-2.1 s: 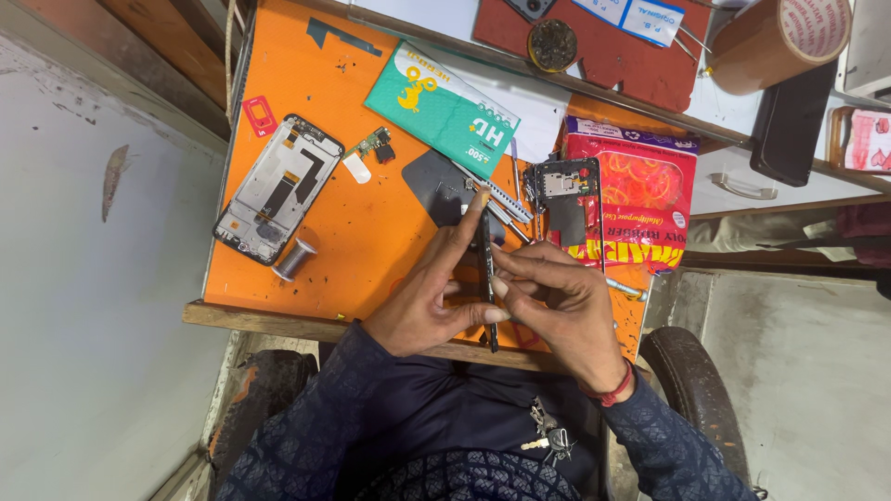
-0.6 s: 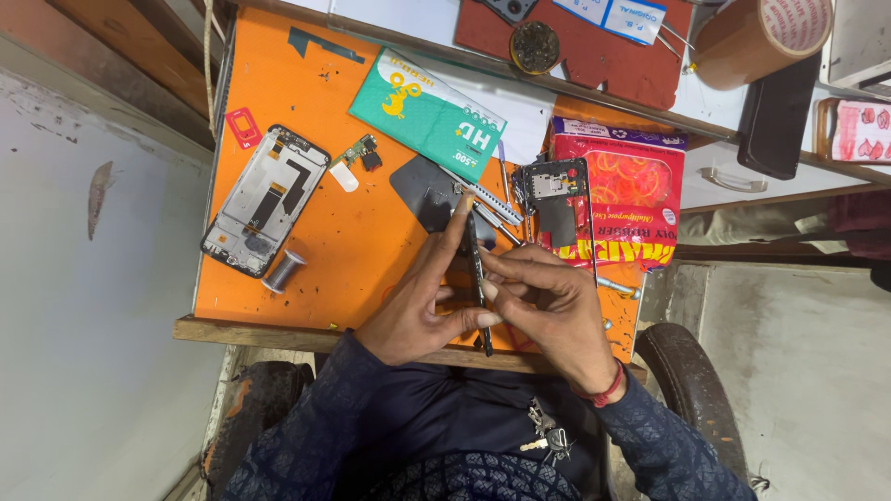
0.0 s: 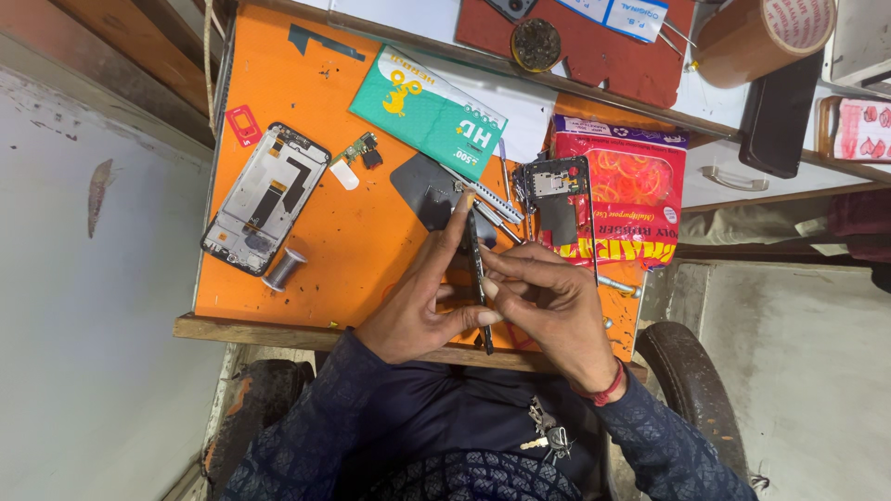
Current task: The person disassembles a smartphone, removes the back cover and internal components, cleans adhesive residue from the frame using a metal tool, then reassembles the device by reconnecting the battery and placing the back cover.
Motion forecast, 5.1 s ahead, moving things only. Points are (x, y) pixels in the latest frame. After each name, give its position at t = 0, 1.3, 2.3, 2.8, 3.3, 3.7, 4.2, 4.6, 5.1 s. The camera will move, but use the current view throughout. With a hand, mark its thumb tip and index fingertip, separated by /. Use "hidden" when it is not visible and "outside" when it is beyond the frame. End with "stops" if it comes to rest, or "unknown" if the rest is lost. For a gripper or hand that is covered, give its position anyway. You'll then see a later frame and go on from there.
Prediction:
black Oppo smartphone with exposed battery: (479, 280) (477, 281) (469, 284) (467, 281) (468, 281) (467, 281) (467, 281) (468, 279) (484, 245)
left hand: (496, 321)/(462, 195) (495, 320)/(459, 195) (489, 322)/(455, 195) (490, 322)/(455, 194) (488, 321)/(455, 195) (488, 320)/(453, 195) (488, 319)/(453, 194) (491, 315)/(446, 191) (476, 278)/(406, 170)
right hand: (496, 293)/(482, 255) (491, 291)/(480, 253) (488, 290)/(478, 254) (485, 288)/(478, 253) (485, 286)/(478, 251) (485, 286)/(477, 249) (484, 285)/(477, 249) (487, 284)/(477, 249) (515, 253)/(514, 215)

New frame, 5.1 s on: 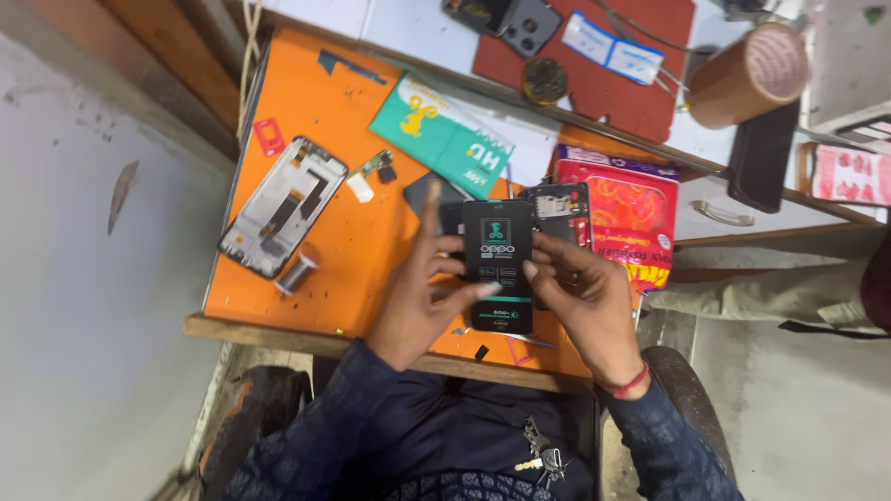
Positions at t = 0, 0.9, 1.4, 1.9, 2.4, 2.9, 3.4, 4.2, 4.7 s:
black Oppo smartphone with exposed battery: (498, 266) (470, 281) (466, 285) (466, 284) (468, 285) (469, 281) (515, 250) (451, 258) (446, 254)
left hand: (489, 296)/(429, 191) (454, 260)/(391, 183) (449, 257)/(400, 186) (451, 260)/(407, 188) (451, 261)/(411, 189) (448, 252)/(393, 180) (483, 284)/(441, 201) (448, 252)/(447, 203) (445, 248)/(441, 196)
right hand: (527, 275)/(527, 239) (476, 305)/(472, 288) (472, 308)/(465, 289) (471, 308)/(466, 289) (472, 310)/(466, 292) (475, 303)/(468, 284) (512, 282)/(518, 257) (535, 270)/(530, 256) (491, 289)/(485, 286)

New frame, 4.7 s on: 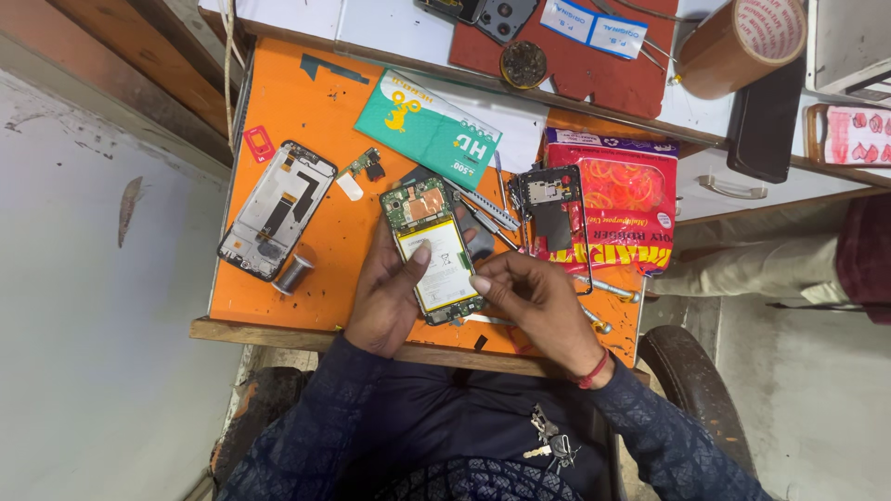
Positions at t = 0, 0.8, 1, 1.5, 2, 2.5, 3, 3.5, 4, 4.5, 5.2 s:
black Oppo smartphone with exposed battery: (432, 250) (419, 247) (415, 237) (417, 231) (437, 220) (515, 239) (463, 255) (453, 238) (426, 230) (420, 230) (427, 223)
left hand: (427, 244)/(422, 192) (414, 241)/(401, 190) (435, 247)/(389, 177) (429, 228)/(369, 159) (450, 230)/(412, 158) (447, 201)/(466, 175) (414, 201)/(496, 214) (402, 197)/(481, 208) (376, 196)/(449, 195) (369, 204)/(440, 199) (379, 192)/(449, 193)
right hand: (481, 283)/(476, 280) (440, 326)/(438, 255) (445, 322)/(435, 263) (452, 276)/(458, 233) (466, 265)/(464, 222) (515, 280)/(507, 244) (475, 305)/(469, 266) (469, 310)/(469, 286) (599, 400)/(609, 377) (583, 457)/(590, 451) (706, 400)/(714, 422)

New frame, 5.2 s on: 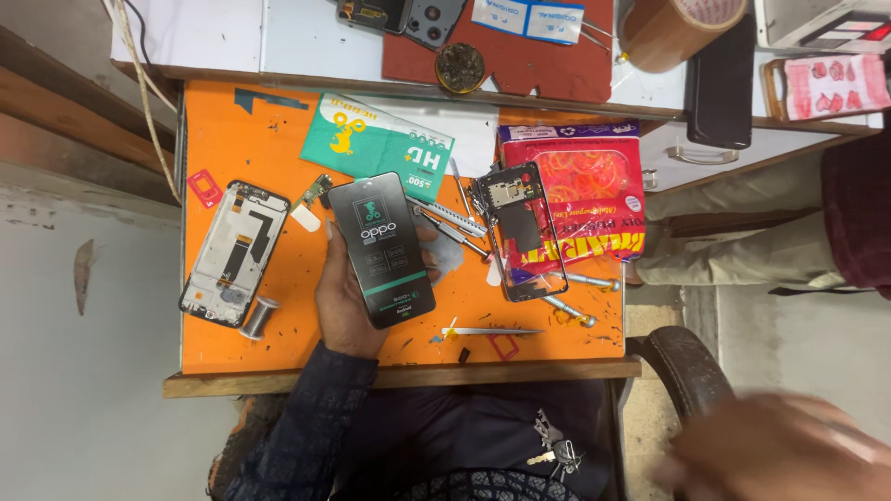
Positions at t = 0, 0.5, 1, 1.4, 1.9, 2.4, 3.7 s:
metal tweezers: (491, 331) (489, 330) (486, 330) (492, 316) (500, 296) (499, 298) (509, 290)
right hand: (656, 447)/(670, 467) (449, 345)/(465, 337) (492, 346)/(475, 316) (509, 325)/(501, 305) (516, 300)/(514, 283) stops

